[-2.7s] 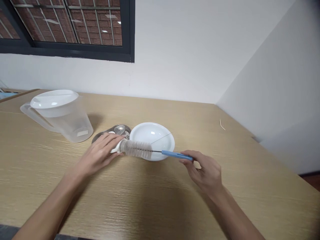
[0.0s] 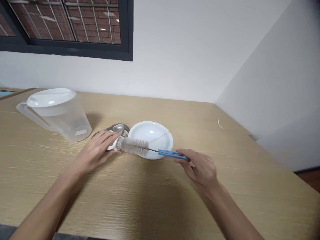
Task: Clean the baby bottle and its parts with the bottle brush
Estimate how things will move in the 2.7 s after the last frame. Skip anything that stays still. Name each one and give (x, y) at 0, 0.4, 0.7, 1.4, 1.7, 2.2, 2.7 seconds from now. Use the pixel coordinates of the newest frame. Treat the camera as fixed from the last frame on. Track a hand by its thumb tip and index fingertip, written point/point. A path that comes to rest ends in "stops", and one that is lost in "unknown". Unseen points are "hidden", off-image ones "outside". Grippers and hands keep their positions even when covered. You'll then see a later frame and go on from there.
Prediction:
left hand: (118, 150)/(122, 134) (118, 150)/(123, 135) (118, 150)/(123, 134) (118, 150)/(123, 136) (118, 149)/(125, 136) (116, 149)/(121, 134) (113, 144)/(120, 131)
right hand: (178, 157)/(176, 152) (182, 156)/(180, 159) (182, 155)/(184, 166) (172, 158)/(171, 150) (172, 156)/(169, 156) (176, 156)/(173, 150) (176, 153)/(177, 168)

